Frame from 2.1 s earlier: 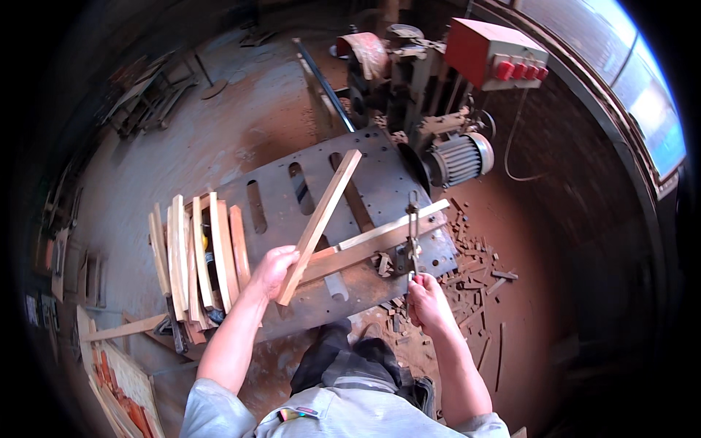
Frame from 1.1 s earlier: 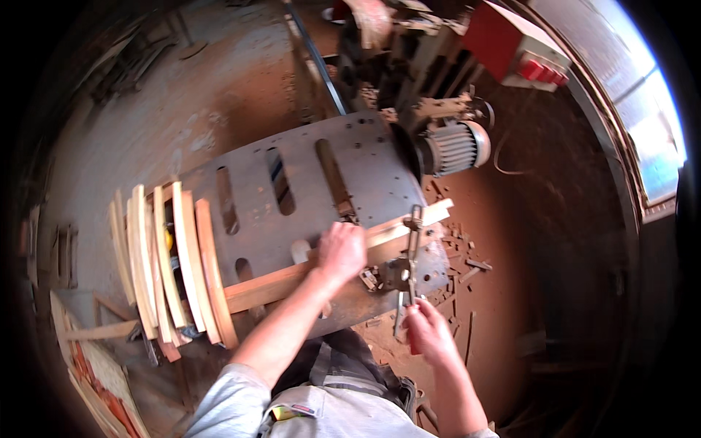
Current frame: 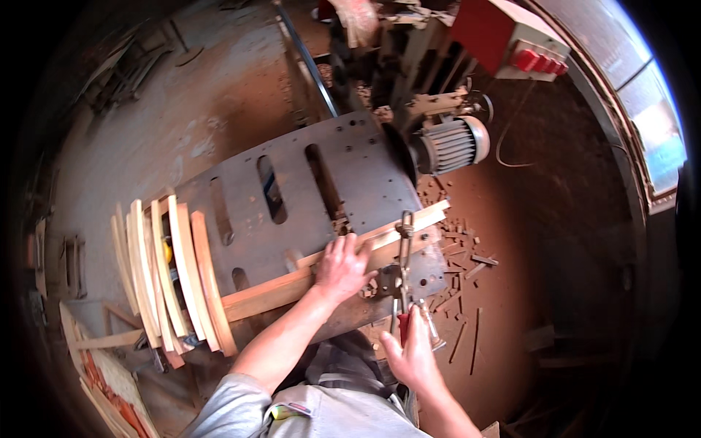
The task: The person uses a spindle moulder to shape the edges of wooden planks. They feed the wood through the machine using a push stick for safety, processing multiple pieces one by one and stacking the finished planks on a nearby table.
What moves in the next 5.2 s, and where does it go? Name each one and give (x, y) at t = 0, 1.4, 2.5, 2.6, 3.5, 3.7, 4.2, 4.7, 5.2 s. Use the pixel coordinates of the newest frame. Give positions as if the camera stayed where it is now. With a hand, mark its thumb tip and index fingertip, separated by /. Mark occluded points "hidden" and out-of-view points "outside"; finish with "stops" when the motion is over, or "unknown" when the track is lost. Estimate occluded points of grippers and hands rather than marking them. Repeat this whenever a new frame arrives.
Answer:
slotted steel sliding table: (301, 224) (304, 219) (282, 214) (278, 214) (234, 188) (224, 177) (208, 160) (187, 137) (186, 143)
red-handled lever clamp: (404, 272) (387, 251) (385, 233) (384, 230) (330, 185) (314, 168) (298, 144) (264, 118) (260, 119)
pale curved wooden plank: (378, 239) (377, 243) (363, 246) (361, 243) (306, 192) (288, 176) (249, 143) (230, 109) (201, 92)
pale curved wooden plank: (373, 232) (362, 223) (351, 208) (350, 206) (299, 167) (285, 156) (261, 134) (247, 107) (214, 90)
left hand: (373, 272)/(366, 239) (361, 260)/(358, 231) (354, 241)/(349, 218) (353, 239)/(348, 216) (309, 198)/(297, 177) (297, 188)/(285, 163) (277, 165)/(265, 139) (244, 120)/(237, 118) (211, 107)/(209, 100)
right hand: (388, 324)/(417, 297) (376, 296)/(379, 293) (376, 274)/(378, 272) (376, 273)/(378, 269) (331, 227)/(335, 230) (317, 215)/(321, 215) (298, 188)/(305, 193) (267, 162)/(283, 155) (264, 156)/(270, 161)

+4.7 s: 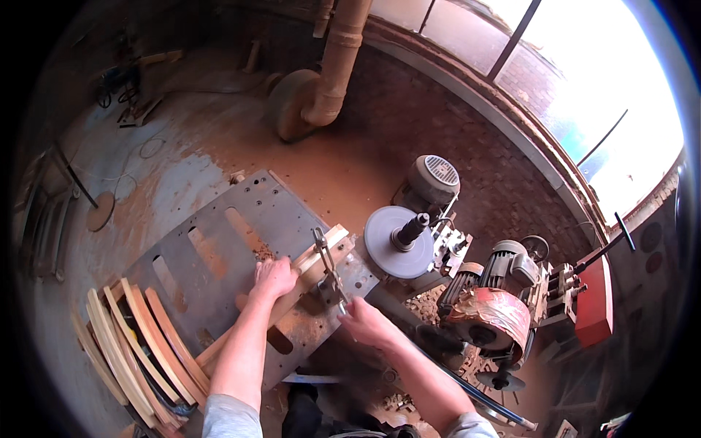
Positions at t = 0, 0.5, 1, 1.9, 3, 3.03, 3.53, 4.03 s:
slotted steel sliding table: (235, 279) (238, 286) (290, 333) outside outside stops
red-handled lever clamp: (332, 274) (334, 276) (372, 312) (499, 398) hidden hidden hidden hidden
pale curved wooden plank: (305, 264) (277, 241) (322, 401) outside (575, 422) (576, 422) outside hidden
pale curved wooden plank: (300, 258) (270, 237) (301, 398) outside (566, 412) (566, 410) (565, 413) (564, 417)
left hand: (300, 272)/(288, 267) (270, 255)/(263, 246) (321, 432)/(309, 408) outside (566, 427)/(565, 419) (566, 427)/(565, 419) (557, 428)/(552, 423) (566, 431)/(564, 431)
right hand: (342, 314)/(351, 307) (342, 310)/(346, 314) (374, 343)/(379, 348) (498, 416)/(495, 413) (576, 422)/(572, 424) (578, 422)/(573, 423) outside (589, 423)/(587, 424)

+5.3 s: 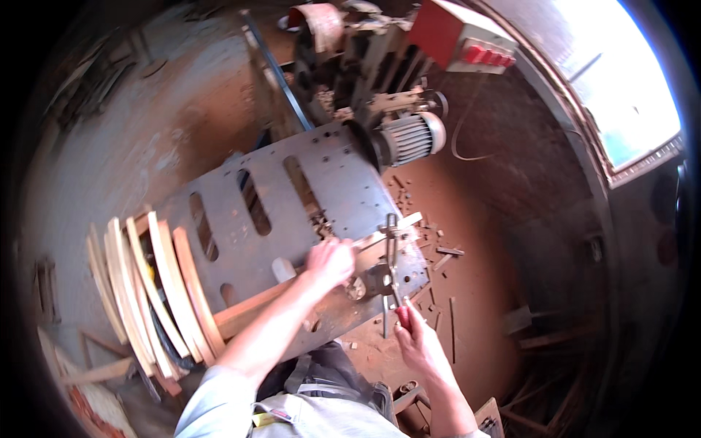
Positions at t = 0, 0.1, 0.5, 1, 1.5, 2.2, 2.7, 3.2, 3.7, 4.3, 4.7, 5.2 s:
slotted steel sliding table: (283, 241) (283, 241) (283, 241) (283, 241) (283, 241) (283, 241) (283, 241) (283, 241) (283, 241) (299, 236) (296, 236) (290, 233)
red-handled lever clamp: (393, 272) (397, 274) (401, 270) (399, 267) (399, 276) (398, 269) (399, 273) (399, 273) (396, 268) (378, 260) (374, 252) (375, 249)
pale curved wooden plank: (361, 244) (367, 247) (365, 247) (356, 248) (356, 248) (367, 245) (368, 245) (366, 247) (366, 246) (357, 238) (353, 231) (348, 225)
reddish curved wooden plank: (196, 293) (196, 293) (196, 293) (199, 299) (272, 229) (368, 236) (363, 237) (370, 237) (363, 237) (369, 231) (369, 231) (362, 230)
left hand: (349, 251)/(344, 252) (352, 250)/(353, 252) (348, 254)/(354, 254) (214, 309)/(196, 307) (259, 242)/(264, 238) (353, 243)/(356, 238) (351, 244)/(356, 238) (366, 268)/(359, 240) (365, 276)/(357, 241) (354, 273)/(352, 242) (350, 265)/(351, 236) (348, 262)/(349, 234)
right hand: (399, 327)/(404, 312) (399, 328)/(410, 306) (400, 325)/(412, 301) (407, 315)/(418, 287) (393, 326)/(413, 297) (392, 330)/(409, 303) (436, 228)/(438, 220) (424, 226)/(430, 218) (390, 313)/(388, 313) (375, 305)/(375, 304) (371, 298)/(370, 297) (371, 294)/(368, 290)

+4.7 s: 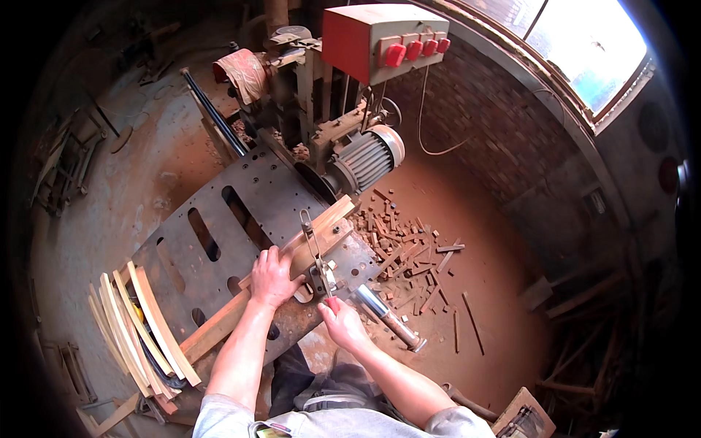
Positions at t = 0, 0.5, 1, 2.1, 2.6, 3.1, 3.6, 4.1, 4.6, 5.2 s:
slotted steel sliding table: (243, 263) (238, 256) (230, 246) (187, 229) (169, 214) (161, 200) (151, 183) (142, 176) (141, 179) (161, 219)
red-handled lever clamp: (318, 261) (318, 257) (317, 246) (259, 206) (222, 185) (210, 169) (199, 150) (180, 141) (181, 143) (214, 171)
pale curved wooden plank: (301, 246) (294, 243) (291, 231) (240, 200) (210, 182) (198, 172) (186, 155) (190, 153) (139, 164) (94, 302)
reddish curved wooden plank: (297, 241) (289, 239) (285, 229) (233, 194) (203, 175) (190, 166) (178, 149) (182, 147) (127, 160) (84, 305)
left hand: (301, 279)/(291, 251) (299, 276)/(290, 250) (297, 265)/(286, 242) (244, 228)/(233, 204) (212, 205)/(202, 183) (200, 190)/(191, 171) (185, 169)/(178, 155) (179, 153)/(178, 154) (126, 170)/(132, 163) (97, 324)/(101, 313)
right hand: (321, 305)/(327, 305) (322, 301)/(325, 299) (323, 290)/(326, 294) (265, 244)/(277, 254) (223, 216)/(232, 223) (209, 200)/(218, 206) (196, 178)/(206, 183) (180, 165)/(186, 169) (182, 168)/(190, 170) (215, 206)/(221, 205)

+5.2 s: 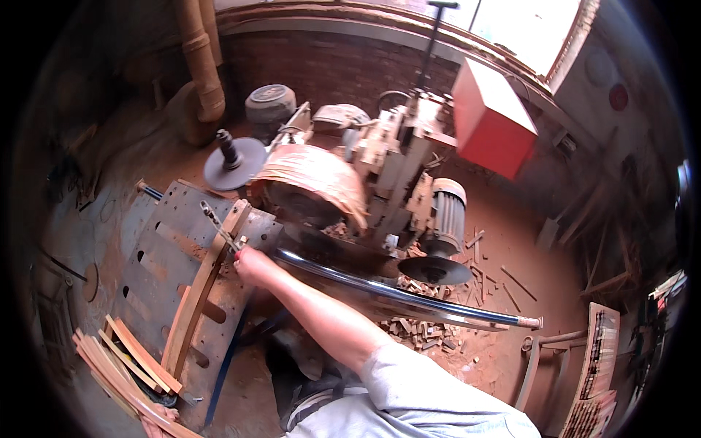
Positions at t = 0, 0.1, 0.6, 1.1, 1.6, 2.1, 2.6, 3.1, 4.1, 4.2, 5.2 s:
slotted steel sliding table: (181, 290) (195, 294) (285, 335) (363, 367) (433, 380) stops
red-handled lever clamp: (223, 230) (240, 239) (362, 284) (466, 311) (548, 328) hidden hidden hidden (546, 336) (546, 336) (534, 329)
pale curved wooden plank: (134, 389) (145, 397) (327, 408) (449, 416) (519, 327) (605, 318) (609, 342) (609, 336) hidden hidden hidden
reddish curved wooden plank: (124, 394) (136, 403) (311, 416) (430, 424) (513, 333) (556, 294) hidden hidden (521, 394) (515, 391) (487, 327)
left hand: (144, 410)/(144, 398) (157, 419)/(158, 406) outside/(332, 425) outside/(450, 432) (536, 359)/(529, 348) (569, 328)/(561, 321) (560, 301)/(552, 298) (543, 324)/(534, 320) (525, 409)/(523, 402) (515, 413)/(510, 410) (491, 342)/(490, 339)
right hand: (235, 265)/(240, 263) (251, 273)/(257, 270) (381, 317)/(381, 308) (481, 336)/(477, 328) (557, 347)/(550, 330) (607, 313)/(606, 317) (616, 333)/(616, 334) (612, 318)/(612, 325) (559, 366)/(559, 358) (556, 356)/(556, 343) (554, 347)/(549, 338)

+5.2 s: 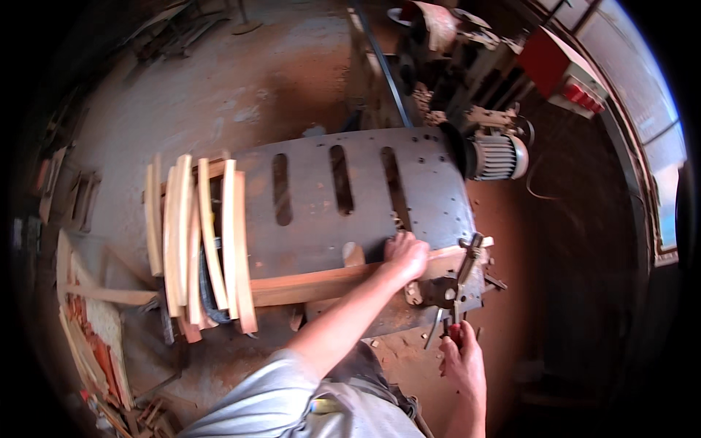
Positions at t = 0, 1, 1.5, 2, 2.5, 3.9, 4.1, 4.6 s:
red-handled lever clamp: (461, 285) (466, 281) (464, 285) (464, 286) (463, 285) (457, 276) (454, 274) (446, 266)
reddish curved wooden plank: (432, 255) (421, 252) (421, 252) (421, 252) (428, 254) (430, 249) (426, 250) (422, 238)
reddish curved wooden plank: (242, 252) (250, 249) (352, 211) (450, 244) (431, 245) (447, 245) (446, 248) (447, 242)
left hand: (420, 254)/(423, 256) (253, 268)/(239, 265) (320, 249)/(323, 236) (403, 248)/(399, 238) (405, 254)/(409, 249) (411, 281)/(417, 242) (407, 283)/(416, 247) (402, 275)/(410, 243)
right hand: (447, 340)/(454, 330) (446, 333)/(459, 317) (443, 335)/(454, 326) (436, 337)/(451, 322) (453, 337)/(464, 320) (435, 316)/(445, 315) (432, 315)/(427, 319) (426, 308)/(424, 308)

